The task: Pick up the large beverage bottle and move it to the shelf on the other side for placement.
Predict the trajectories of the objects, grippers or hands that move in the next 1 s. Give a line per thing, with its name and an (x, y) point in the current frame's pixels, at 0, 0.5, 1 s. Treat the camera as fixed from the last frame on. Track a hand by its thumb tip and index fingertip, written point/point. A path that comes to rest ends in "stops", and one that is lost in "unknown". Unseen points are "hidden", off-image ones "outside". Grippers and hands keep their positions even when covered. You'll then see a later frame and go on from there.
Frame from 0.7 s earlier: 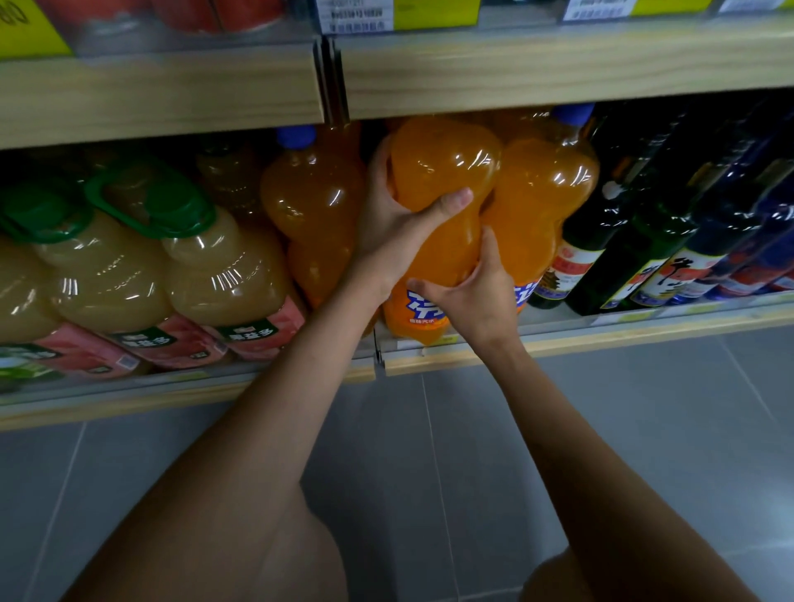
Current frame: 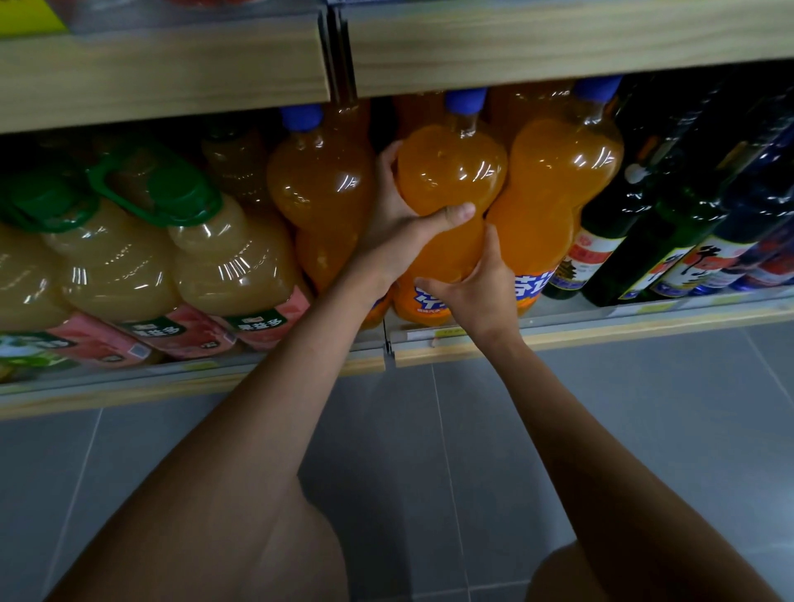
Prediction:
left hand: (465, 214)/(409, 146) (460, 211)/(402, 147) (462, 223)/(399, 162)
right hand: (412, 277)/(479, 216) (411, 275)/(477, 216) (426, 279)/(473, 233)

